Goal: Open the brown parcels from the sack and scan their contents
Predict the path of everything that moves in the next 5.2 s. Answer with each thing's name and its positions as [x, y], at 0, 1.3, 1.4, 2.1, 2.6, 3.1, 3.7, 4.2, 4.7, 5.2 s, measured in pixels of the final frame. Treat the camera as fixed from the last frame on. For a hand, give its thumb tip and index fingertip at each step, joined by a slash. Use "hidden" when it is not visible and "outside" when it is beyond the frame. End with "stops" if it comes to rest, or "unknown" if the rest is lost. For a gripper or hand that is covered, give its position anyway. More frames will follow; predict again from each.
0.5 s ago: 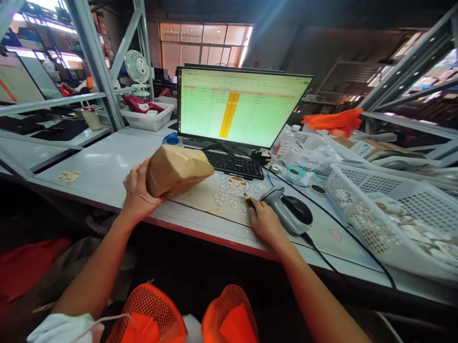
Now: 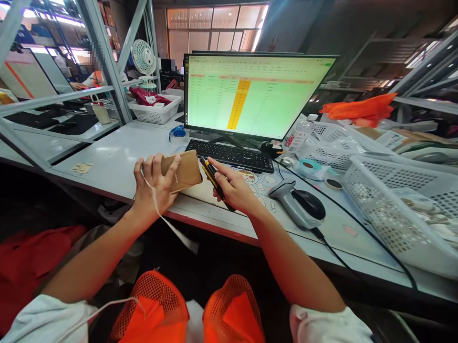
brown cardboard parcel: [179, 171] [180, 175] [178, 173] [119, 167] [189, 182] [193, 182] [196, 189] [198, 187] [197, 194] [200, 187]
yellow and black utility knife: [216, 183] [212, 197] [212, 197] [236, 169] [238, 168] [251, 175] [255, 194] [219, 139] [181, 139] [259, 169]
left hand: [178, 185]/[179, 156] [179, 189]/[181, 163] [177, 186]/[174, 160] [119, 198]/[73, 178] [169, 194]/[160, 171] [177, 193]/[176, 176] [178, 195]/[174, 174] [176, 196]/[175, 172] [175, 196]/[172, 169] [174, 197]/[172, 168]
right hand: [213, 174]/[207, 159] [212, 197]/[201, 182] [212, 200]/[201, 186] [224, 156]/[222, 161] [217, 159]/[218, 160] [228, 167]/[226, 167] [231, 186]/[232, 191] [201, 158]/[193, 156] [170, 163]/[170, 167] [241, 178]/[233, 178]

